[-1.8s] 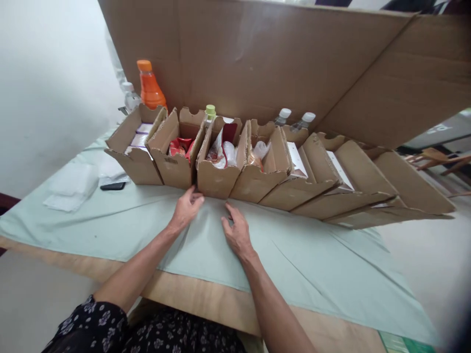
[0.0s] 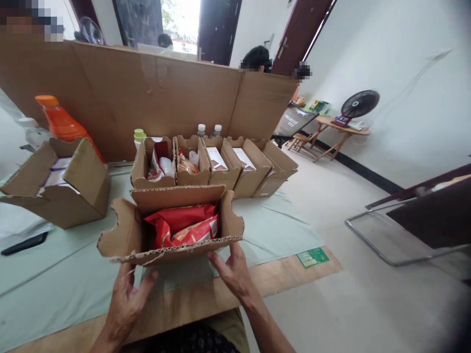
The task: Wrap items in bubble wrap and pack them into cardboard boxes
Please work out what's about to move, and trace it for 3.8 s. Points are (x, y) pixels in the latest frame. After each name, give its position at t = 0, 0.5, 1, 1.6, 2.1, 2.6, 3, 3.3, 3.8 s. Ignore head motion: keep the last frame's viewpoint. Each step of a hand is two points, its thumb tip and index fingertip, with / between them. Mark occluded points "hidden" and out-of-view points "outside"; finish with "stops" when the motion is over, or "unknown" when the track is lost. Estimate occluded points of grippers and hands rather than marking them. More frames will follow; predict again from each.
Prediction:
cardboard box with red snack bags: (177, 228) (195, 212) (206, 228) (209, 210) (214, 202) stops
bubble wrap sheet: outside outside outside outside outside outside outside (116, 279) (184, 285)
left hand: (154, 264)/(145, 244) (159, 260)/(142, 236) (171, 267)/(167, 260) (181, 254)/(167, 228) (37, 260)/(35, 248) outside outside (83, 291)/(106, 281) (131, 286)/(140, 284)
right hand: (209, 249)/(215, 223) (228, 241)/(234, 224) (223, 255)/(230, 267) (222, 238)/(229, 228) unknown

